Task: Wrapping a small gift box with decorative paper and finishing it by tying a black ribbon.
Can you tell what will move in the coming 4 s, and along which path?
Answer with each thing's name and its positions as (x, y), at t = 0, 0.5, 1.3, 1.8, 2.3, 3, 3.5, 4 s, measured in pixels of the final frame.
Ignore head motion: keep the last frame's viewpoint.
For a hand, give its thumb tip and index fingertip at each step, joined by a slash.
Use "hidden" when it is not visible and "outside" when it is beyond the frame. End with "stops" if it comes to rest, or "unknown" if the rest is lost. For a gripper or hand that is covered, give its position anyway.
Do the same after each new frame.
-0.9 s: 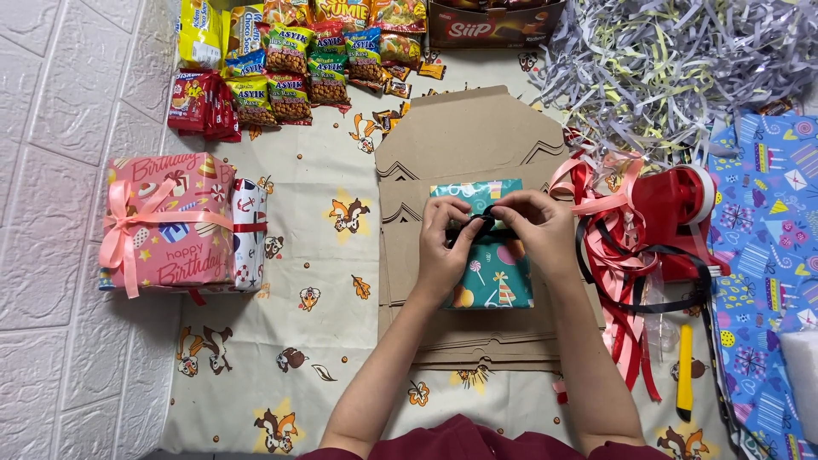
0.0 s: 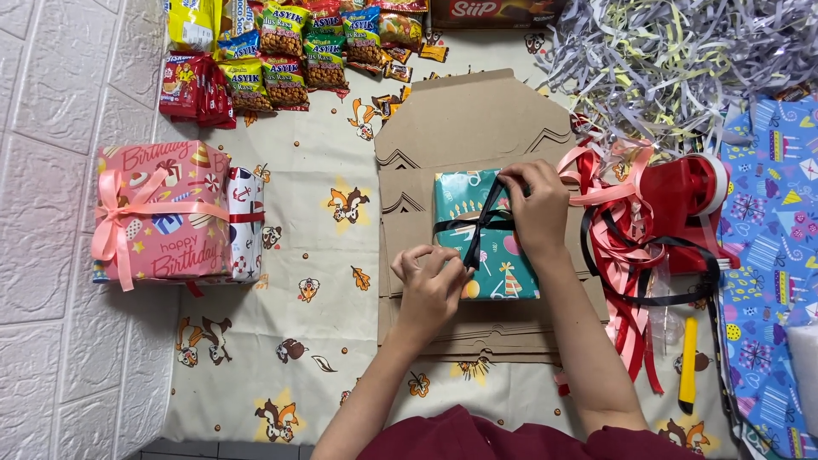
left hand: (469, 270)/(459, 279) (472, 292)/(460, 259) (450, 259)/(447, 253) (470, 284)/(438, 302) (468, 251)/(480, 231) (472, 196)/(471, 179) (475, 202)/(472, 164) (437, 272)/(418, 237)
right hand: (502, 174)/(503, 174) (507, 238)/(503, 228) (493, 256)/(491, 256) (512, 241)/(505, 233) (507, 227)/(506, 201) (481, 194)/(487, 195) (517, 216)/(519, 194) (552, 251)/(542, 224)

